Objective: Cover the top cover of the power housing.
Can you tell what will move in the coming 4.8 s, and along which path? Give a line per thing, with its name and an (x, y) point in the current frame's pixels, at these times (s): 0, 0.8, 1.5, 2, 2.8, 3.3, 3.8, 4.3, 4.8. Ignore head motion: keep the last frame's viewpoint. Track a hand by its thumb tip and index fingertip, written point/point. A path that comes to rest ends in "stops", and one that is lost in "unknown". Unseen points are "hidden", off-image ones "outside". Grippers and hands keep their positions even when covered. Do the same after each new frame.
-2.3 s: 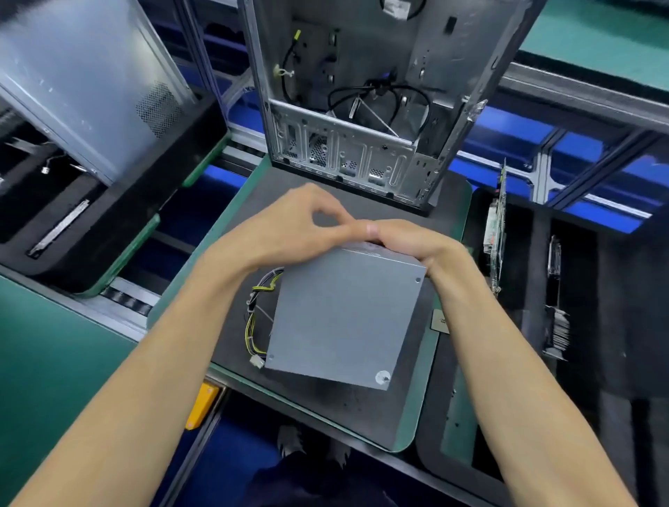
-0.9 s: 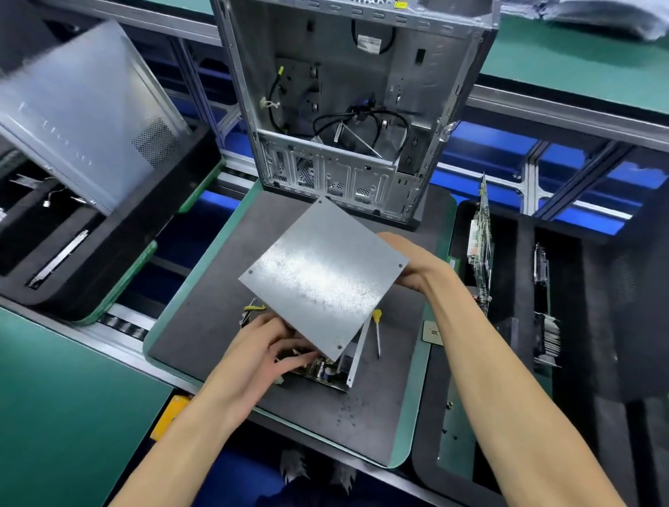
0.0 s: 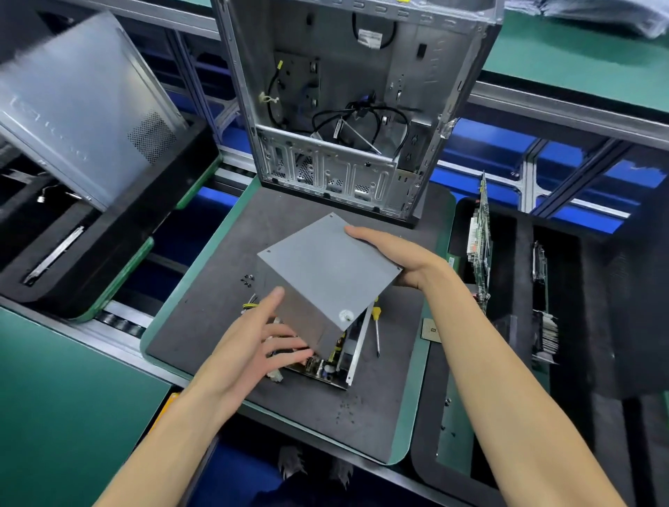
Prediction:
grey metal power supply cover: (326, 277) (321, 312) (327, 323) (327, 325) (324, 325) (324, 324) (313, 327) (303, 331) (295, 350)
power supply body with cables: (329, 353) (329, 353) (329, 353) (329, 353) (314, 343) (303, 349) (286, 355) (272, 364) (257, 382)
left hand: (287, 290)/(285, 304) (294, 353)/(287, 364) (310, 352)/(302, 363) (286, 363)/(280, 384) (276, 298)/(287, 310) (310, 322)/(306, 311) (296, 327)/(278, 300) (262, 344)/(256, 330) (244, 303)/(230, 311)
right hand: (345, 228)/(340, 247) (321, 259)/(318, 277) (323, 276)/(326, 290) (320, 276)/(324, 291) (361, 254)/(355, 272) (371, 288)/(366, 331) (362, 284)/(362, 302) (347, 333)/(355, 324) (339, 342)/(350, 318)

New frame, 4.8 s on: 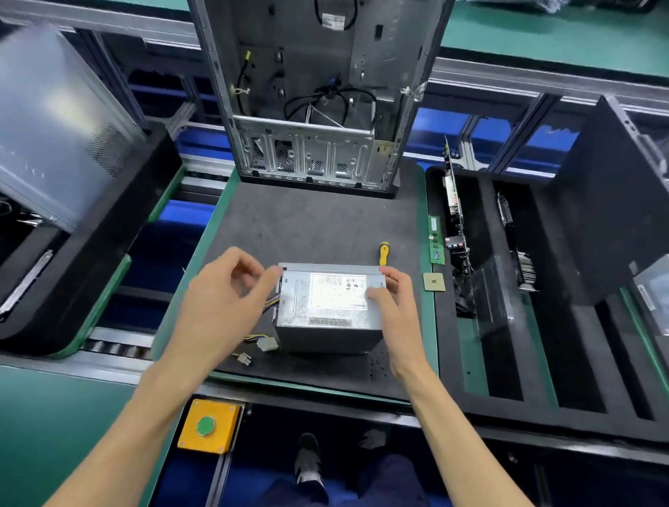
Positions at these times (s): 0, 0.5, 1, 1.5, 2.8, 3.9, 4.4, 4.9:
left hand: (277, 267)/(264, 278) (302, 308)/(281, 273) (265, 314)/(274, 308) (304, 280)/(299, 270) (295, 300)/(275, 304) (284, 296)/(286, 299) (299, 274)/(284, 266) (288, 282)/(284, 266)
right hand: (367, 291)/(371, 271) (370, 278)/(358, 266) (372, 278)/(359, 264) (365, 278)/(358, 262) (370, 279)/(382, 297) (358, 278)/(362, 260) (357, 280)/(358, 269) (355, 282)/(354, 267)

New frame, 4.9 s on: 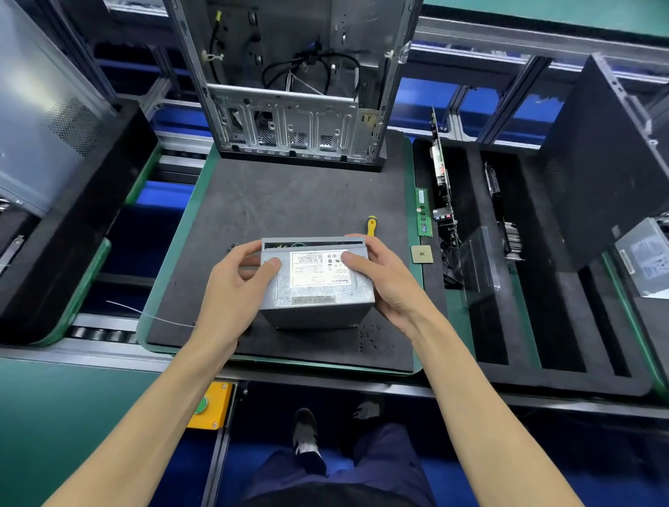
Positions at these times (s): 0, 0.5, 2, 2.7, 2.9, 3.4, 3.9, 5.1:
grey metal power supply cover: (317, 280) (316, 277) (318, 275) (315, 275) (315, 276) (314, 269) (293, 207) (278, 276)
power supply body with cables: (317, 283) (316, 281) (318, 280) (315, 280) (315, 281) (311, 274) (291, 214) (278, 281)
left hand: (272, 257)/(268, 241) (273, 249)/(268, 239) (302, 311)/(295, 242) (288, 308)/(283, 239) (288, 310)/(285, 238) (329, 282)/(313, 225) (263, 181)/(264, 189) (249, 244)/(251, 227)
right hand: (341, 255)/(340, 240) (343, 248)/(343, 244) (340, 310)/(350, 245) (339, 310)/(349, 243) (334, 311)/(344, 247) (342, 284)/(364, 226) (329, 259)/(335, 226) (294, 301)/(285, 230)

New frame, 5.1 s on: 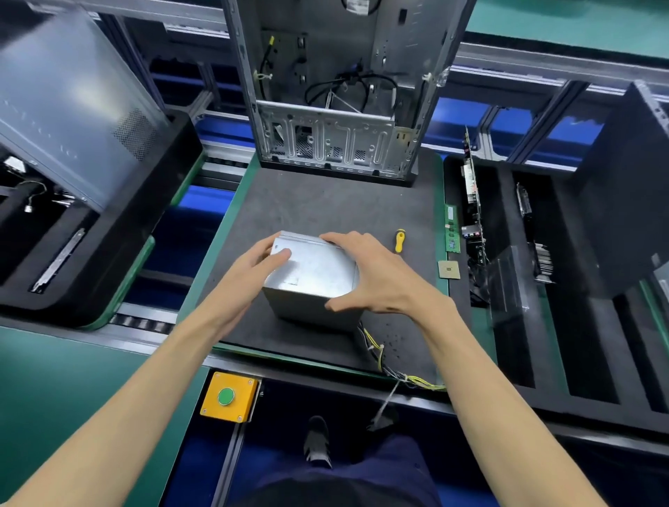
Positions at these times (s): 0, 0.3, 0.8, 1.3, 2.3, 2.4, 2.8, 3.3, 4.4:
left hand: (289, 248)/(290, 233) (290, 247)/(300, 241) (290, 254)/(304, 245) (292, 258)/(301, 240) (297, 254)/(299, 236) (296, 257)/(296, 235) (301, 261)/(299, 243) (294, 261)/(261, 272) (294, 264)/(298, 237)
right hand: (327, 304)/(321, 237) (332, 253)/(342, 222) (344, 264)/(346, 253) (342, 259)/(345, 253) (346, 262)/(345, 248) (355, 255)/(343, 247) (367, 249)/(343, 247) (368, 256)/(346, 252) (348, 266)/(346, 255)

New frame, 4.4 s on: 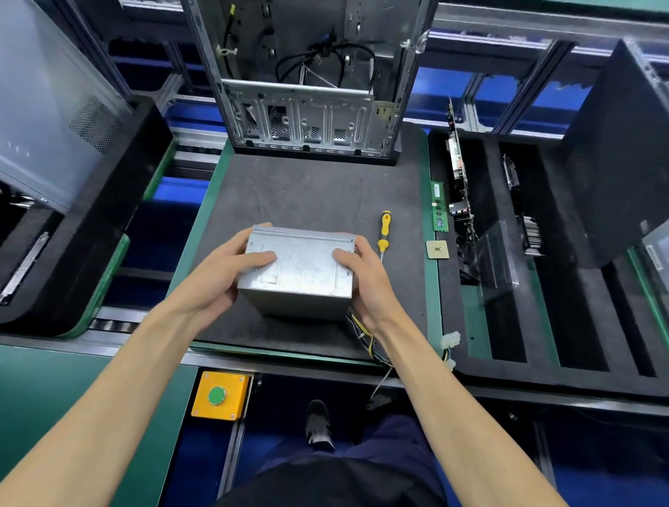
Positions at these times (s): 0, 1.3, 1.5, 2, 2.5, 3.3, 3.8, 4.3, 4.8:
left hand: (274, 256)/(276, 227) (276, 242)/(277, 232) (278, 241)/(278, 232) (269, 240)/(278, 231) (267, 238)/(276, 237) (279, 250)/(275, 235) (286, 246)/(280, 230) (283, 251)/(275, 233) (298, 259)/(277, 226)
right hand: (331, 254)/(329, 243) (334, 248)/(330, 237) (334, 247)/(330, 237) (335, 255)/(325, 238) (332, 246)/(327, 234) (330, 240)/(323, 232) stops

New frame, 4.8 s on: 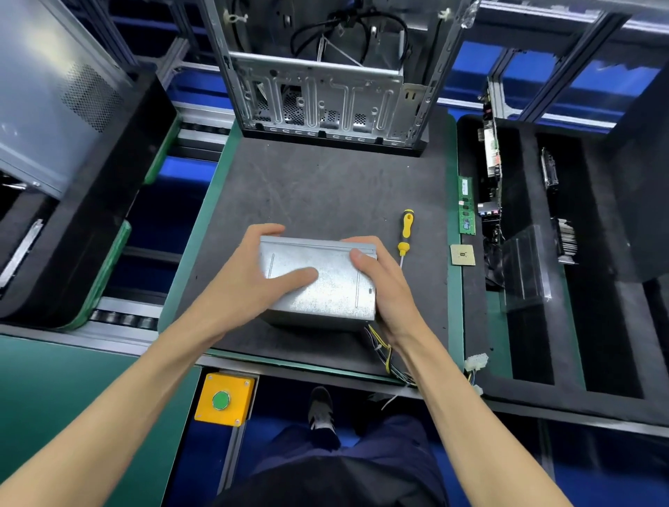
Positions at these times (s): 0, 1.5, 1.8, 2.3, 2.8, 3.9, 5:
grey metal power supply cover: (318, 280) (315, 285) (314, 281) (312, 280) (313, 279) (289, 282) (325, 283)
power supply body with cables: (318, 284) (315, 287) (314, 285) (312, 283) (313, 282) (295, 287) (325, 283)
left hand: (313, 271)/(289, 230) (279, 259)/(296, 254) (278, 254)/(282, 256) (281, 259)/(288, 247) (280, 257)/(283, 241) (283, 323)/(277, 241) (298, 275)/(287, 226)
right hand: (346, 252)/(338, 249) (354, 266)/(343, 250) (353, 264)/(344, 255) (354, 263)/(340, 247) (352, 262)/(340, 250) (271, 318)/(283, 246) (365, 280)/(364, 251)

